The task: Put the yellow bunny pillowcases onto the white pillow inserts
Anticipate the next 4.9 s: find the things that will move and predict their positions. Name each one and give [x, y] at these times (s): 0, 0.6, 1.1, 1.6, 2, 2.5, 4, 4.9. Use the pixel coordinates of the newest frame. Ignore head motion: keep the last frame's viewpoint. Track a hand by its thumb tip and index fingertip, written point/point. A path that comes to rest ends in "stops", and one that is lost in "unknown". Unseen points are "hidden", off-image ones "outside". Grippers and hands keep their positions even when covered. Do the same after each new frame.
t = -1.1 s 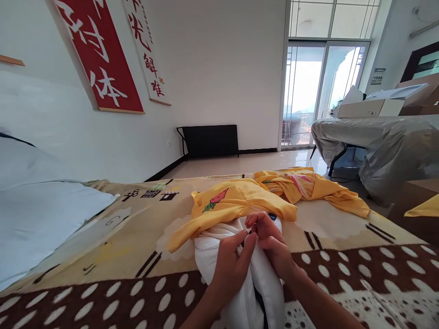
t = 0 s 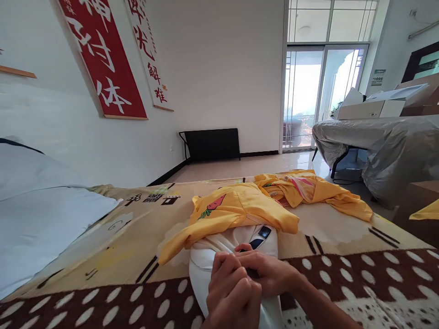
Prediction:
white pillow insert: [233, 260] [237, 269] [232, 271] [256, 260] [245, 264] [234, 279] [231, 247] [247, 265]
yellow bunny pillowcase: [233, 207] [236, 206] [233, 206] [235, 202] [235, 203] [236, 208] [227, 205] [214, 216]
left hand: [250, 276]/[245, 313] [222, 230]/[225, 223] [206, 225]/[208, 219] [199, 228]/[206, 222] [206, 221]/[209, 214] [217, 226]/[225, 220] [207, 228]/[211, 230] [183, 247]/[187, 270]
right hand: [238, 289]/[237, 291] [229, 305]/[217, 304] [225, 305]/[213, 305] [269, 226]/[265, 226] [256, 230]/[252, 235] [231, 259]/[238, 267] [241, 232]/[238, 223] [191, 288]/[191, 262]

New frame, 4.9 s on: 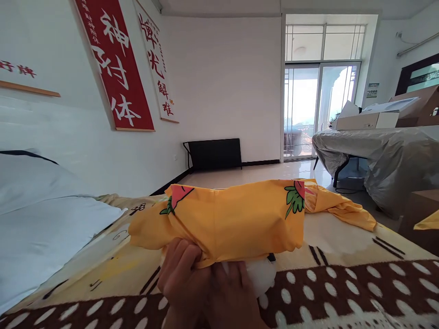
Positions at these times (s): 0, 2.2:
white pillow insert: [252, 272] [266, 261]
yellow bunny pillowcase: [223, 222] [246, 316]
left hand: [195, 252]/[199, 272] [227, 235]/[228, 234]
right hand: [199, 294]/[200, 268] [286, 244]/[297, 245]

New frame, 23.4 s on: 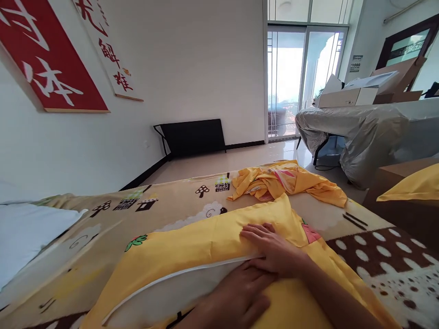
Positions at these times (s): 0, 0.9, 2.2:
white pillow insert: [192, 288] [197, 287] [202, 288]
yellow bunny pillowcase: [223, 260] [246, 297] [258, 288]
left hand: [268, 310]/[286, 281] [280, 250]/[286, 251] [296, 236]/[297, 226]
right hand: [254, 265]/[241, 238] [293, 221]/[283, 214] [295, 218]/[282, 205]

